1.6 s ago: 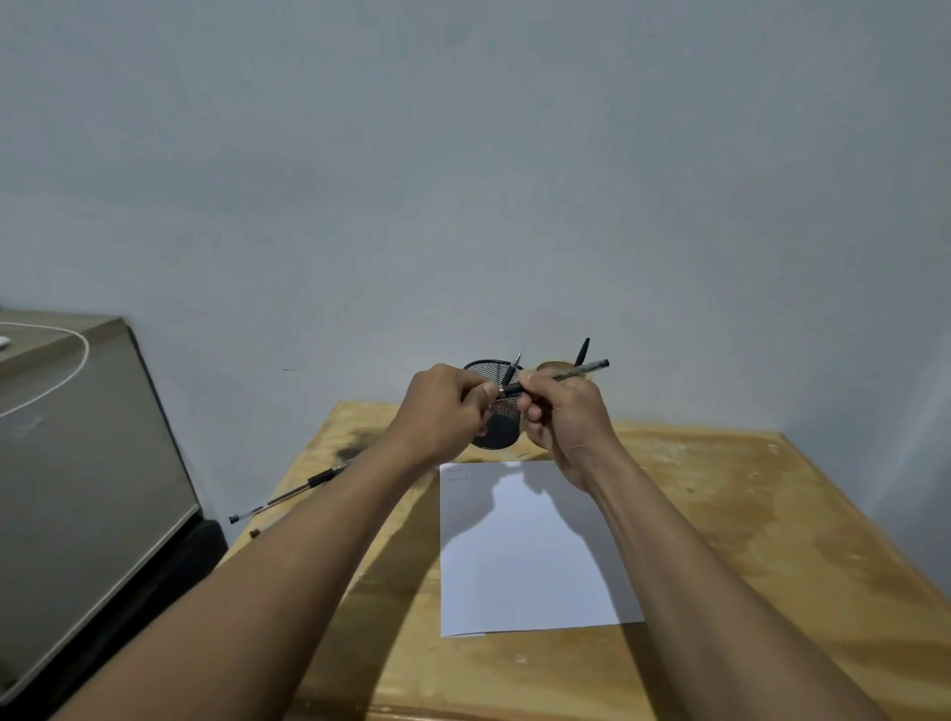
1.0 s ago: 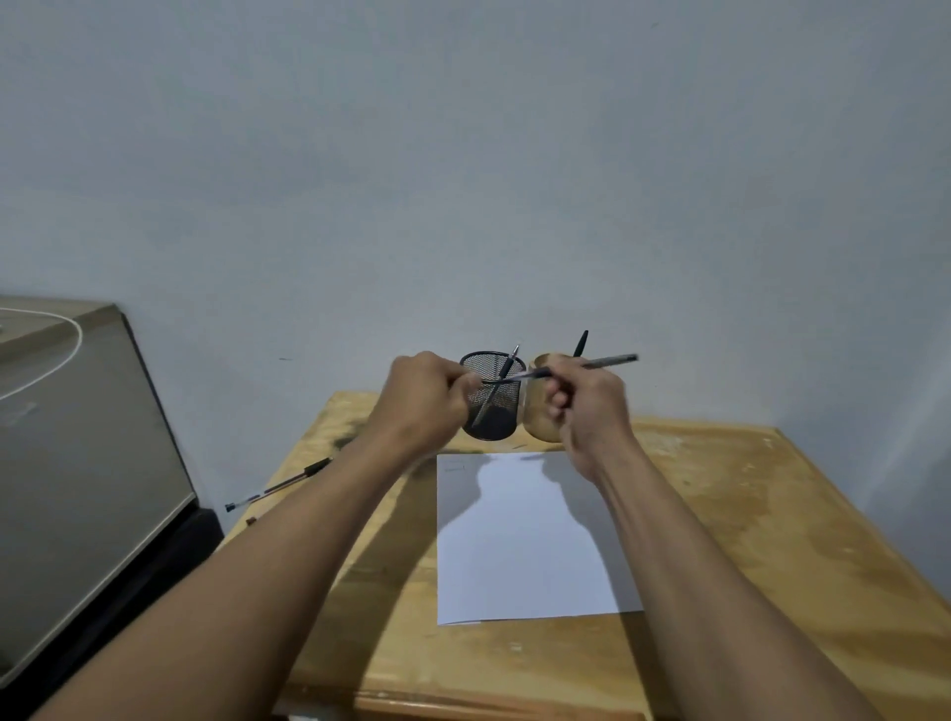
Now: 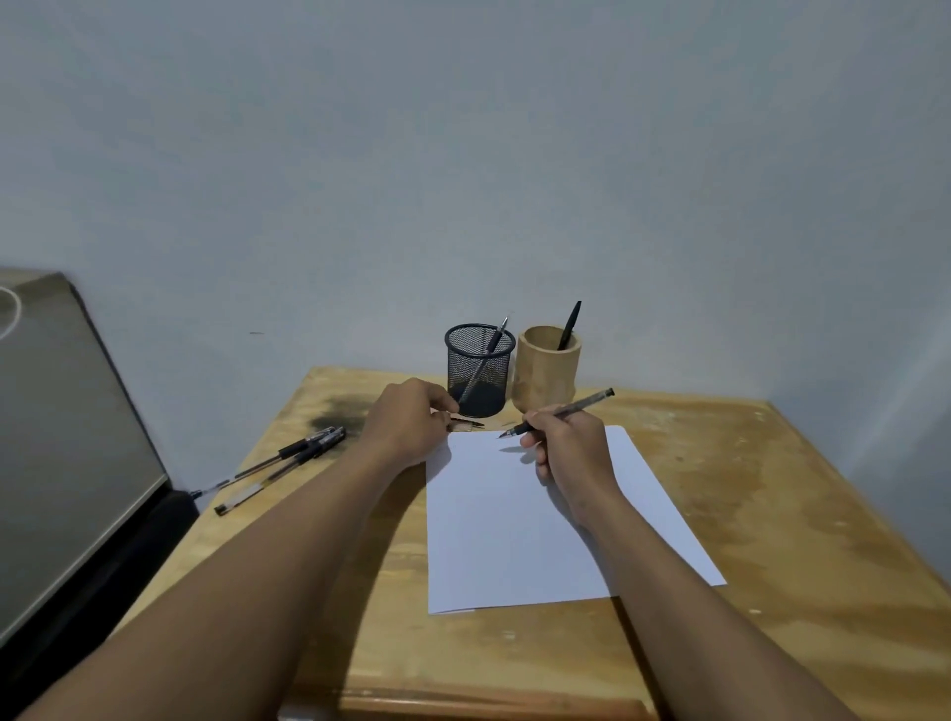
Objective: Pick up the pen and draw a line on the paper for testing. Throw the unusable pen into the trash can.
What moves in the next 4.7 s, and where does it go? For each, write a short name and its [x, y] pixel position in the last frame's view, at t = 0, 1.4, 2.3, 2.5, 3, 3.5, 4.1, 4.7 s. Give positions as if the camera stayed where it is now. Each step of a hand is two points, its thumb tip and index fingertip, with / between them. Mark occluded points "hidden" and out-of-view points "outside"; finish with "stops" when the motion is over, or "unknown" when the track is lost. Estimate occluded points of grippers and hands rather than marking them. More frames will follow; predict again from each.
grey pen with black grip: [557, 413] [489, 417] [503, 412] [503, 411] [509, 413] [551, 400] [556, 403] [590, 380]
clear pen cap with black clip: [464, 419] [460, 420] [460, 420] [460, 420] [460, 420] [465, 420] [466, 426] [504, 390]
left hand: [444, 416]/[457, 418] [428, 473]/[431, 438] [431, 470]/[432, 433] [431, 470]/[432, 430] [445, 473]/[436, 429] [448, 413]/[447, 414] [453, 416]/[461, 411] [488, 390]/[499, 387]
right hand: [532, 416]/[524, 429] [460, 429]/[469, 440] [474, 427]/[484, 447] [473, 424]/[484, 445] [482, 426]/[493, 449] [514, 396]/[513, 413] [524, 399]/[518, 412] [555, 374]/[559, 385]

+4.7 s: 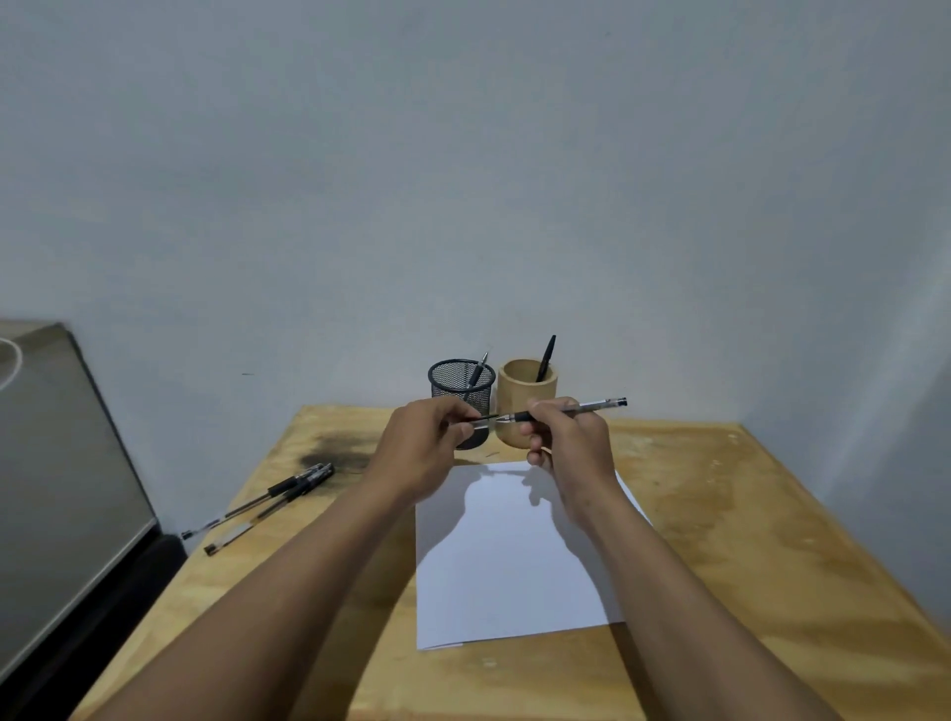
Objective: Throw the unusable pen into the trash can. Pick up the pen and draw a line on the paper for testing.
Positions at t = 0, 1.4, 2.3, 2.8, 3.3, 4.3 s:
grey pen with black grip: [562, 410] [773, 403] outside hidden hidden hidden
clear pen cap with black clip: [483, 422] [743, 391] hidden hidden hidden hidden
left hand: [467, 423]/[478, 420] [743, 384]/[746, 375] outside/[917, 593] outside/[921, 596] outside/[903, 598] [269, 489]/[260, 463]
right hand: [529, 406]/[532, 416] [787, 412]/[771, 400] outside outside outside [343, 480]/[331, 472]

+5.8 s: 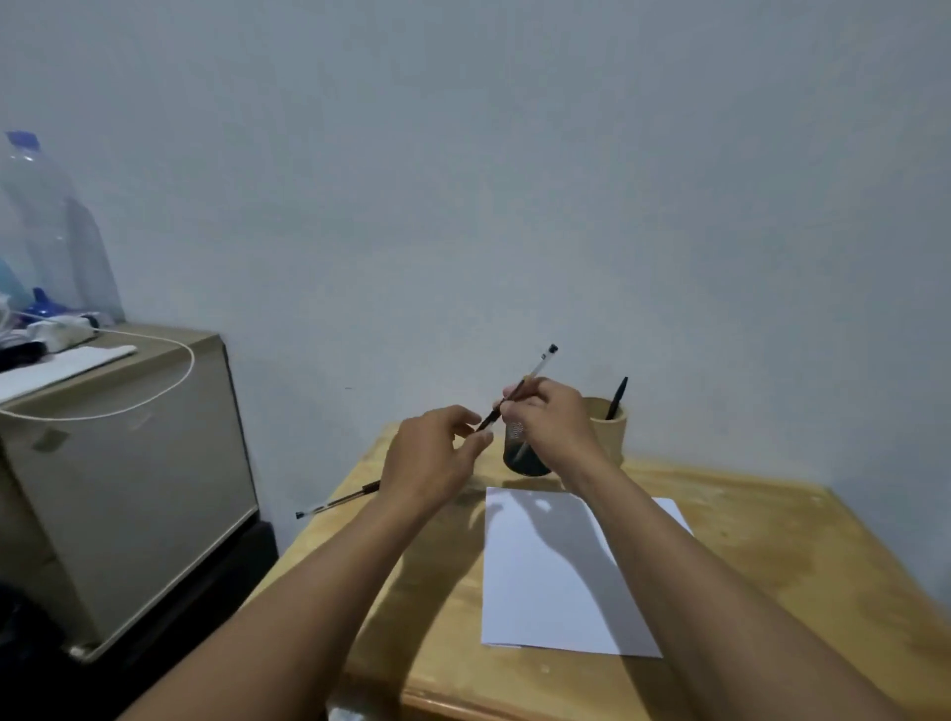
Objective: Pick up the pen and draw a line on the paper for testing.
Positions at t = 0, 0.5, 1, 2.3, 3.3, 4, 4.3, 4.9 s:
clear gel pen with black grip: [517, 388] [552, 389] [593, 398] [551, 458] [531, 475] [535, 476] [539, 475] [544, 475]
clear pen cap with black clip: [486, 422] [511, 406] [544, 410] [503, 479] stops
left hand: [489, 428]/[480, 417] [498, 405]/[509, 400] [529, 405]/[537, 417] [494, 517]/[479, 520] [491, 520]/[488, 483] stops
right hand: [507, 405]/[503, 398] [532, 397]/[533, 399] [558, 396]/[560, 406] [524, 464]/[522, 481] [504, 481]/[512, 501] [509, 487]/[519, 502] [514, 486]/[523, 500] [518, 488]/[529, 503]

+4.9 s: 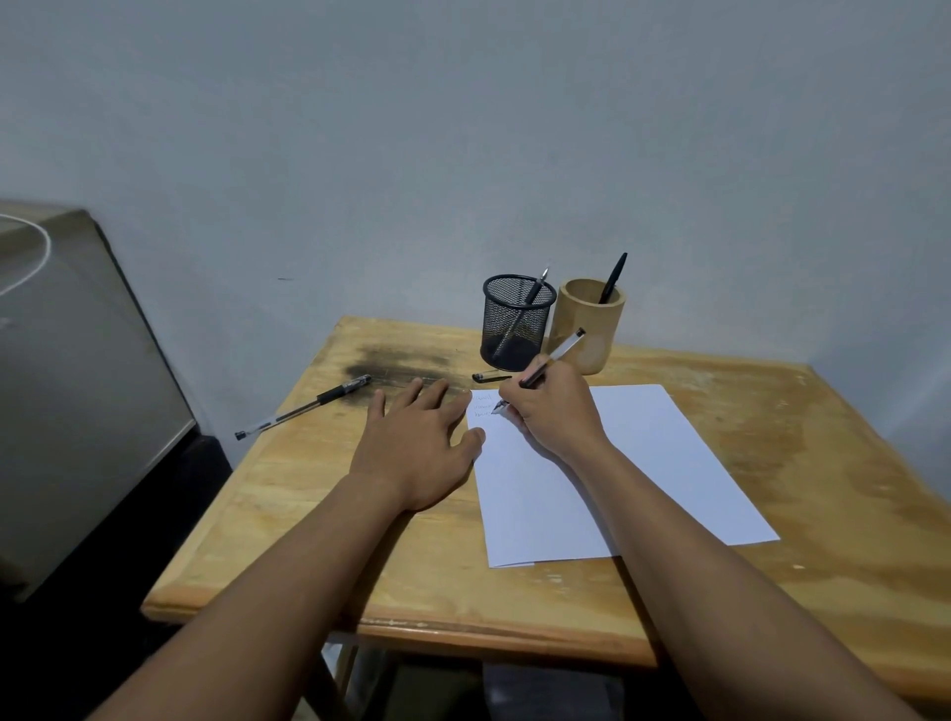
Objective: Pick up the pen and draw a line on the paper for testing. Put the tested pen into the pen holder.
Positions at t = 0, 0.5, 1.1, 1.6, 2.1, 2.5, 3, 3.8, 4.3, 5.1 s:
clear gel pen with black grip: [539, 370] [557, 358] [578, 350] [589, 333] [592, 321] [587, 310] [577, 267] [531, 301] stops
clear gel pen with black grip: [305, 407] [305, 407] [305, 407] [305, 407] [305, 407] [305, 407] [305, 407] [305, 407] [305, 407] [403, 319]
clear pen cap with black clip: [489, 378] [489, 378] [496, 380] [513, 347] [538, 332] [541, 307] [562, 245] [554, 263] [550, 273] [550, 273]
left hand: [478, 424]/[468, 384] [479, 425]/[470, 385] [482, 363]/[484, 373] [493, 340]/[502, 341] [517, 326]/[528, 330] [517, 291]/[523, 303] [490, 264]/[502, 245] [531, 339]/[497, 297] [365, 363]/[363, 331] [365, 328]/[340, 278]
right hand: [506, 387]/[518, 402] [523, 366]/[527, 383] [555, 350]/[552, 357] [554, 334]/[554, 342] [562, 314]/[562, 326] [570, 297]/[571, 337] [573, 263]/[571, 261] [544, 260]/[552, 235] [436, 309]/[425, 300] [425, 347]/[433, 348]

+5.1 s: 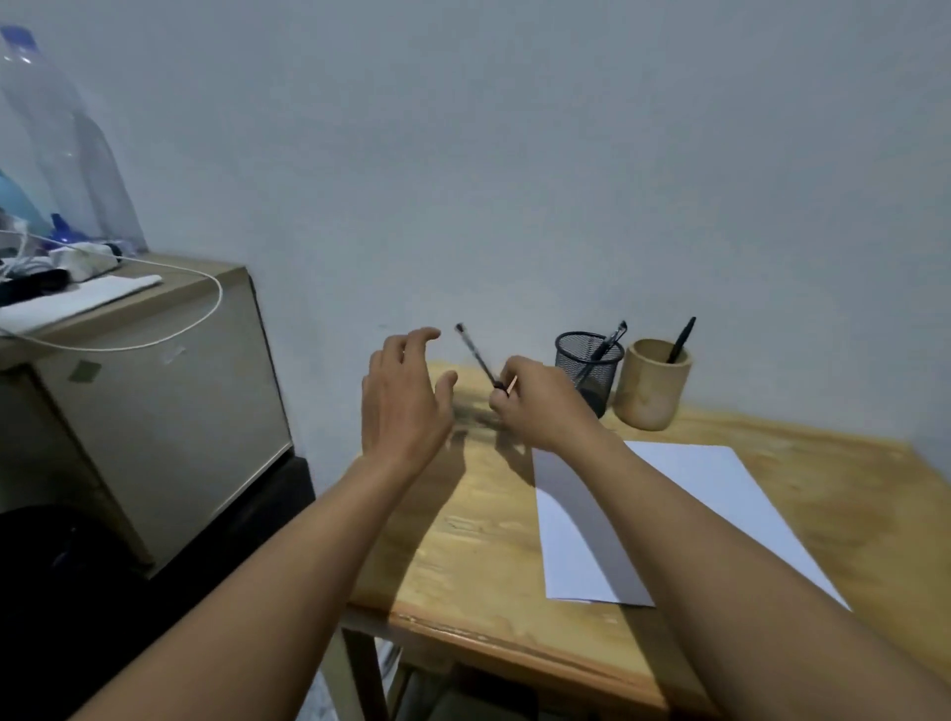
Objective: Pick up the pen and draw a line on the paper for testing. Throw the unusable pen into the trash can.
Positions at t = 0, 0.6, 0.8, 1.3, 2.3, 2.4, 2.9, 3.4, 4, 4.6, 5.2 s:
clear gel pen with black grip: [484, 366] [655, 364] [656, 372] [647, 415] [590, 429] [590, 428] [596, 430] [604, 428] [644, 413] [647, 392] [678, 387]
clear pen cap with black clip: hidden [596, 375] [594, 382] [551, 414] [555, 423] [555, 423] [555, 423] [555, 423] [561, 423] [571, 399] [617, 388]
left hand: [450, 371]/[434, 329] [580, 380]/[582, 373] [576, 386]/[578, 394] [544, 414]/[548, 412] [542, 473]/[537, 433] [542, 474]/[537, 433] [543, 474]/[537, 433] [542, 473]/[537, 432] [543, 411]/[539, 405] [556, 400]/[566, 392] [600, 386]/[603, 381]
right hand: [498, 391]/[505, 393] [612, 361]/[614, 371] [616, 369]/[624, 375] [611, 416]/[605, 421] [555, 437]/[566, 457] [553, 438]/[567, 457] [563, 445]/[574, 458] [571, 440]/[580, 455] [608, 407]/[604, 426] [610, 386]/[608, 393] [632, 373]/[624, 382]

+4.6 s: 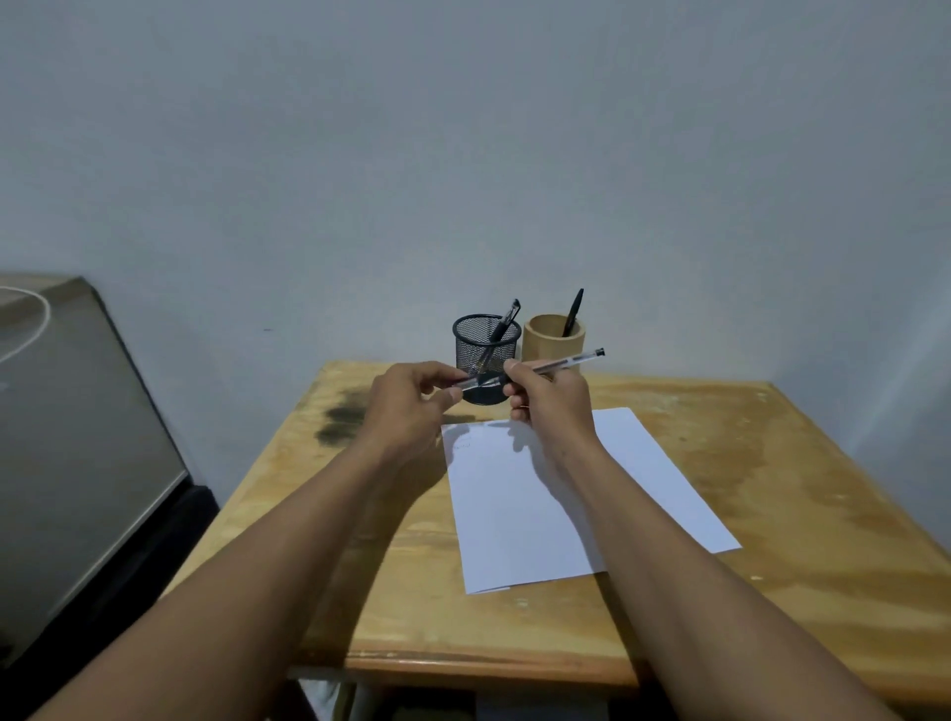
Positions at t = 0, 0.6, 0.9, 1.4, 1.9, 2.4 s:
clear gel pen with black grip: [542, 369] [567, 360] [568, 362] [913, 392] outside outside
clear pen cap with black clip: [470, 385] [511, 369] [533, 357] [908, 358] outside hidden
left hand: [457, 388]/[466, 379] [495, 369]/[499, 363] [517, 352]/[522, 351] [801, 400]/[792, 389] outside outside
right hand: [508, 366]/[507, 374] [525, 351]/[519, 361] [560, 355]/[577, 380] [905, 398]/[902, 391] outside outside

